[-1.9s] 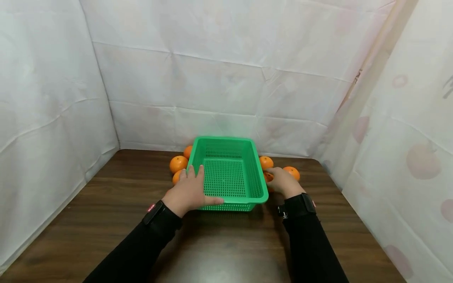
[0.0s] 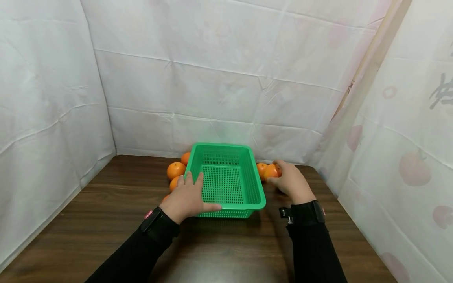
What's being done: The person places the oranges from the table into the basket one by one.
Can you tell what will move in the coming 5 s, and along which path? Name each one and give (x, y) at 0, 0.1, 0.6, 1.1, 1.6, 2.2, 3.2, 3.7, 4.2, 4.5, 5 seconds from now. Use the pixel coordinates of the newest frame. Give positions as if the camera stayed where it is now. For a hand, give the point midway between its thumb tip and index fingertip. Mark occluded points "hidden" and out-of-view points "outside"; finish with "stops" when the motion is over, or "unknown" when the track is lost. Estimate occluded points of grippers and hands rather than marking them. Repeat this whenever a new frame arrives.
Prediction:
orange: (273, 172) (273, 171) (276, 164) (273, 159) (270, 153) (267, 151) (256, 161) (252, 168) (248, 174) (246, 176) (245, 179)
right hand: (270, 172) (271, 170) (274, 161) (272, 155) (269, 150) (265, 150) (253, 160) (248, 167) (243, 173) (241, 175) (239, 178)

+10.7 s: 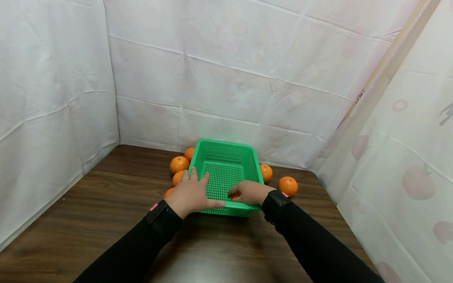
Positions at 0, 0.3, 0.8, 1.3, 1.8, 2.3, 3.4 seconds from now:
right hand: (227, 202) (227, 201) (226, 200) (227, 197) (235, 186) (244, 181) (281, 175)

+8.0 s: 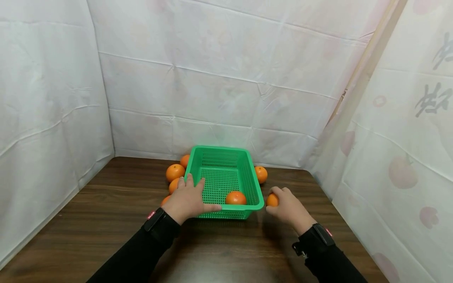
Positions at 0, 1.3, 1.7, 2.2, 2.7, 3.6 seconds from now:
orange: (275, 203) (272, 191) (266, 189) (254, 190) (243, 192) (234, 188)
right hand: (269, 205) (267, 189) (258, 187) (244, 191) (233, 195) (223, 192)

